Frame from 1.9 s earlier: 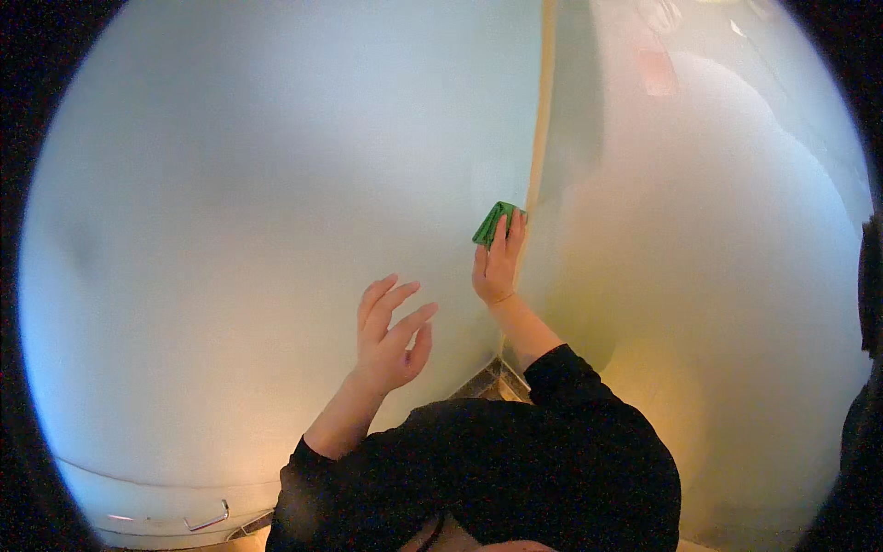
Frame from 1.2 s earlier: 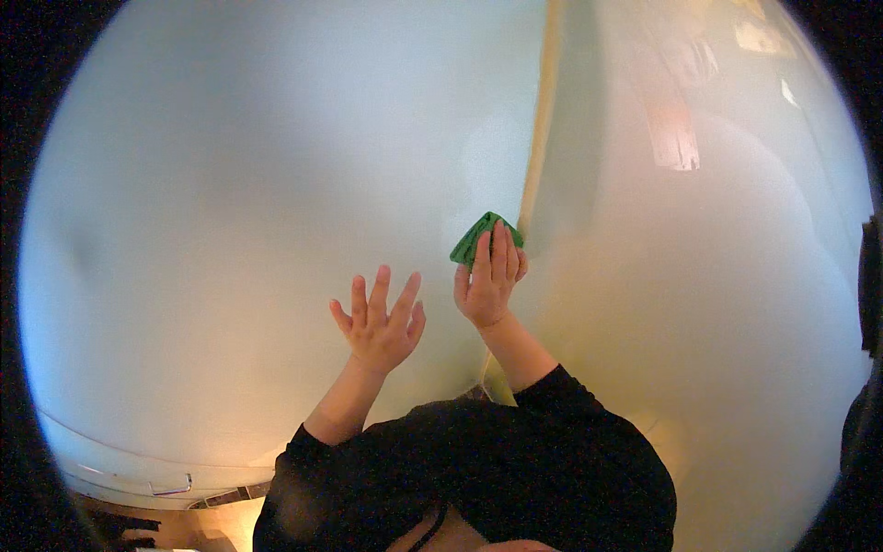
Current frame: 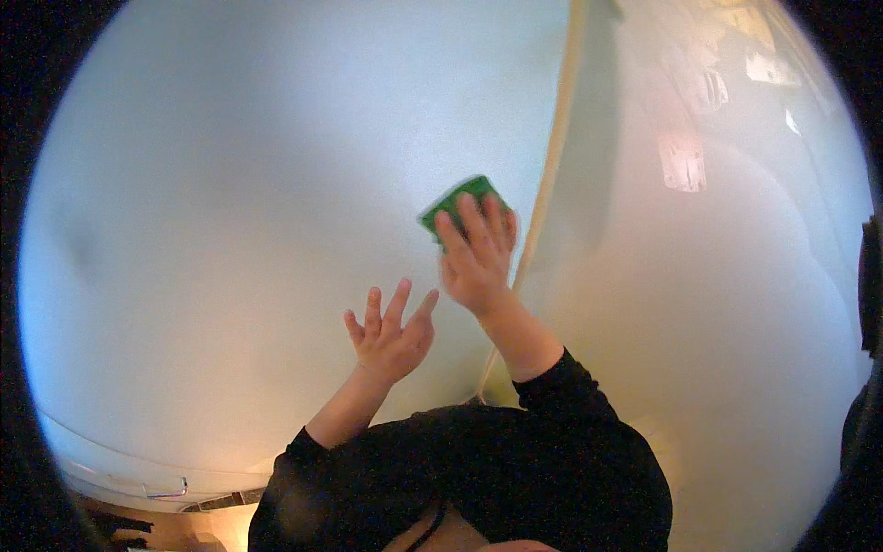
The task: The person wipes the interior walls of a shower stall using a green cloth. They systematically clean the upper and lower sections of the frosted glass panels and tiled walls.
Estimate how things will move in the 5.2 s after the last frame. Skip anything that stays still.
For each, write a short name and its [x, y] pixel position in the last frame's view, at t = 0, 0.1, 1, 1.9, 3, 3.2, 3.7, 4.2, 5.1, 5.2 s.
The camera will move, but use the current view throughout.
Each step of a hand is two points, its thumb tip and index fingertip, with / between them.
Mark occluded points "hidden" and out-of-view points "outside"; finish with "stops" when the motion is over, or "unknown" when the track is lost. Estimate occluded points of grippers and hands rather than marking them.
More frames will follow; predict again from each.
green cloth: [466, 213] [515, 193] [438, 92] [481, 263] [480, 317] [477, 297] [533, 311] [552, 287] [511, 327] [510, 304]
left hand: [417, 314]/[431, 292] [425, 316]/[440, 293] [457, 290]/[473, 279] [430, 322]/[436, 310] [444, 356]/[452, 343] [450, 360]/[460, 348] [481, 351]/[495, 345] [469, 352]/[485, 345] [454, 363]/[465, 357] [443, 361]/[453, 356]
right hand: [450, 241]/[440, 212] [499, 214]/[502, 183] [431, 132]/[405, 92] [476, 278]/[463, 267] [469, 317]/[496, 302] [463, 307]/[485, 283] [526, 309]/[537, 307] [541, 288]/[557, 281] [509, 324]/[514, 324] [501, 305]/[517, 297]

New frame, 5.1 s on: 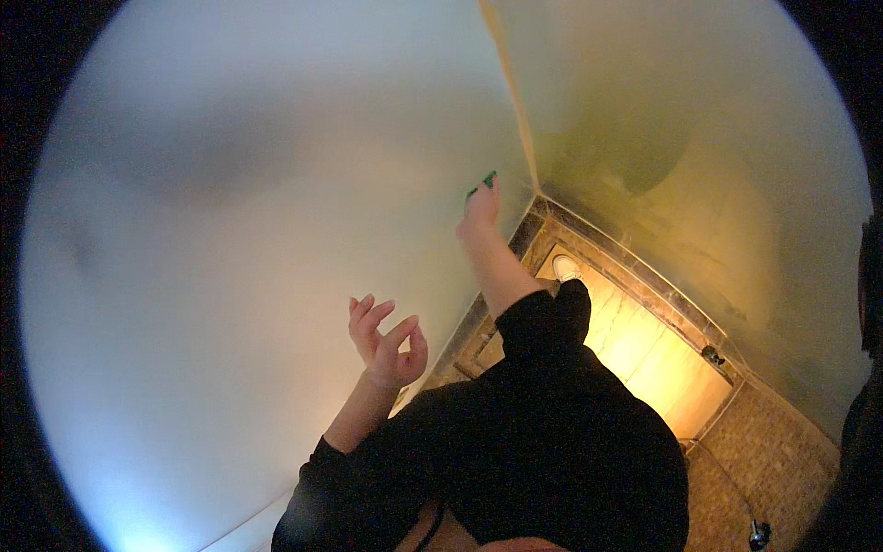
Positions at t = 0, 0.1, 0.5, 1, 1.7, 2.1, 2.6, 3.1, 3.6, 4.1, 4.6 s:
green cloth: [483, 185] [450, 175] [440, 206] [371, 166] [297, 86] [328, 210] [221, 264] [102, 253] hidden [279, 254] [159, 348]
left hand: [411, 324]/[414, 318] [397, 332]/[400, 326] [384, 344]/[383, 339] [374, 338]/[366, 336] [398, 297]/[392, 295] [376, 295]/[368, 294] [348, 296]/[338, 297] [348, 306]/[337, 308] [357, 296]/[341, 297] [331, 346]/[313, 351] [309, 381]/[265, 395]
right hand: [476, 185]/[485, 176] [438, 186]/[454, 160] [420, 227]/[432, 199] [356, 198]/[364, 150] [302, 138]/[262, 117] [359, 219]/[327, 241] [254, 274]/[228, 304] [148, 262]/[99, 295] unknown

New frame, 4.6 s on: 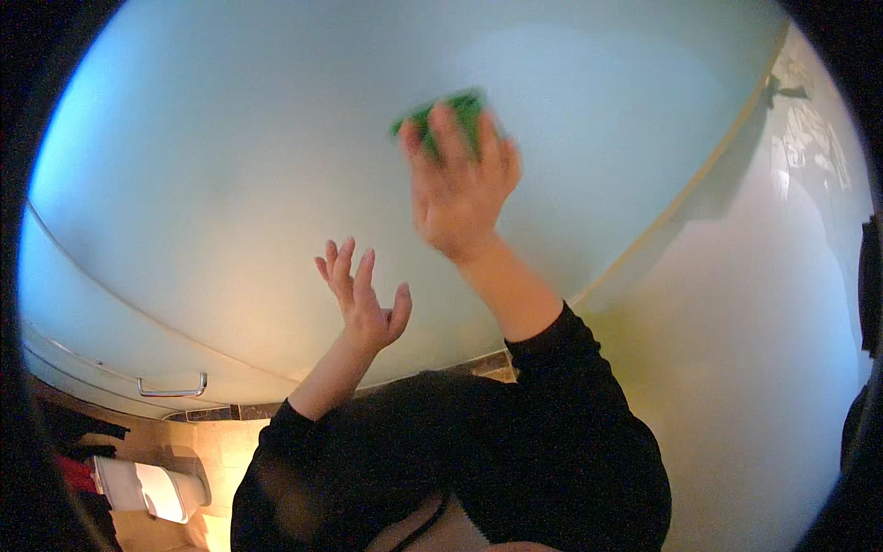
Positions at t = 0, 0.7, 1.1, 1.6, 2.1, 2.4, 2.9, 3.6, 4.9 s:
green cloth: [446, 126] [373, 155] [560, 82] [422, 263] [406, 287] [525, 198] [474, 289] [491, 304] [463, 314]
left hand: [399, 281]/[370, 249] [396, 284]/[374, 248] [355, 298]/[323, 270] [355, 309]/[319, 283] [387, 324]/[364, 293] [393, 328]/[382, 296] [407, 332]/[388, 302] [477, 352]/[455, 335] [454, 353]/[432, 336]
right hand: [419, 165]/[403, 132] [363, 193]/[338, 174] [516, 100]/[540, 60] [421, 277]/[393, 276] [402, 308]/[379, 298] [501, 218]/[493, 191] [476, 301]/[453, 300] [499, 319]/[482, 318] [477, 327]/[458, 329]

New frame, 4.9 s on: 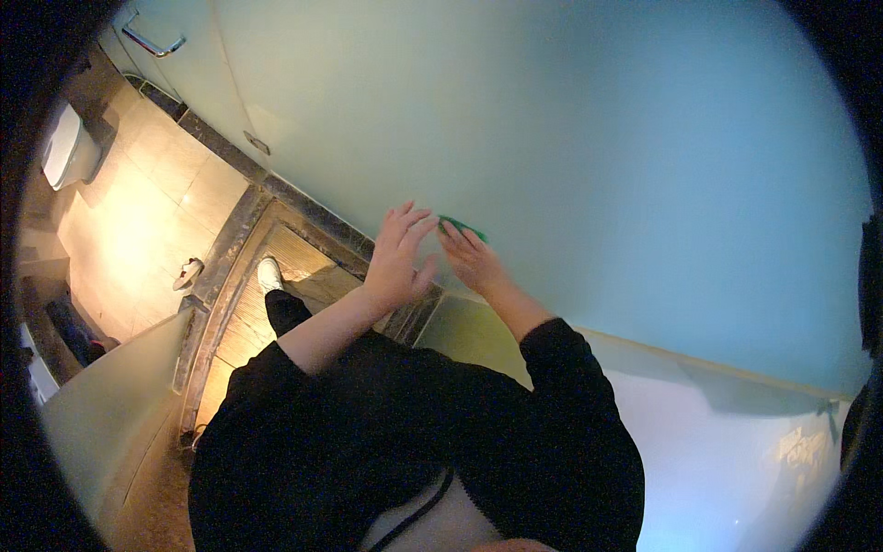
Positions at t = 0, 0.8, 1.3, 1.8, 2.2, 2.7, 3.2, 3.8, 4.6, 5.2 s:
green cloth: [461, 229] [446, 198] [447, 190] outside [395, 160] [426, 11] [762, 31] hidden hidden hidden
left hand: [428, 256]/[434, 219] [348, 216]/[343, 176] [379, 210]/[378, 168] [345, 176]/[337, 129] [305, 155]/[304, 107] [335, 94]/[348, 28] [398, 54]/outside [401, 63]/outside [376, 67]/outside [314, 92]/[313, 12]
right hand: [459, 253]/[442, 235] [445, 226]/[427, 204] [442, 215]/[427, 195] [427, 37]/[392, 2] [395, 190]/[379, 172] [414, 49]/[392, 10] unknown

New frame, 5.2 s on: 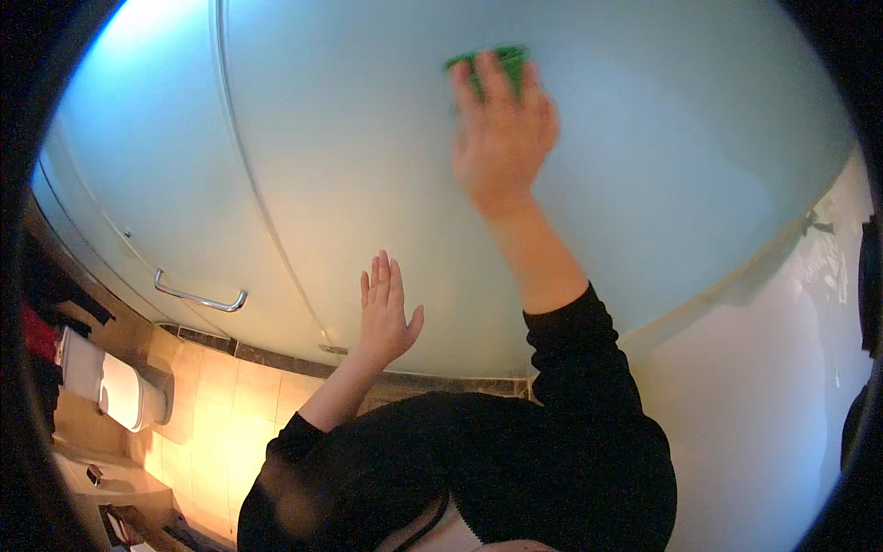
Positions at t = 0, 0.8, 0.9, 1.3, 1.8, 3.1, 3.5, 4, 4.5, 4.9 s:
green cloth: [488, 79] [355, 188] [380, 241] [398, 132] [415, 254] [428, 319] [331, 246] [329, 275] [376, 320] [296, 285]
left hand: [416, 306]/[390, 259] [380, 320]/[349, 278] [370, 319]/[337, 277] [372, 323]/[337, 287] [384, 345]/[347, 313] unknown
right hand: [471, 111]/[458, 70] [363, 218]/[333, 199] [386, 259]/[358, 248] [393, 172]/[368, 146] [430, 268]/[406, 261] [440, 328]/[426, 324] [346, 265]/[324, 263] [347, 292]/[329, 287] [383, 333]/[372, 328] [311, 303]/[299, 298]

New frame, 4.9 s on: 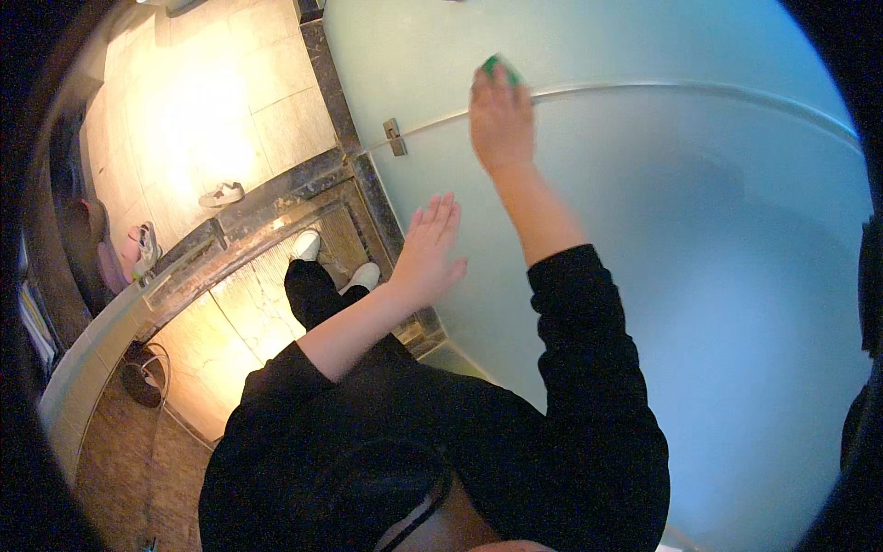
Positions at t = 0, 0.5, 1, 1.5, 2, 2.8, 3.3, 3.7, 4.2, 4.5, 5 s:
green cloth: [499, 75] [592, 80] [581, 156] [793, 193] [648, 226] [765, 155] hidden [828, 373] [750, 85] hidden [642, 28]
left hand: [457, 259]/[451, 205] [455, 262]/[458, 199] [495, 241]/[529, 163] [583, 234]/[628, 163] [595, 242]/[654, 182] [675, 175]/[747, 123] [667, 161]/[734, 99] [652, 121]/[725, 77] [618, 114]/[687, 57] [577, 78]/[642, 15] [498, 8]/outside
right hand: [481, 106]/[479, 84] [572, 112]/[571, 76] [559, 179]/[561, 148] [760, 205]/[778, 176] [627, 246]/[629, 222] [739, 160]/[759, 125] unknown

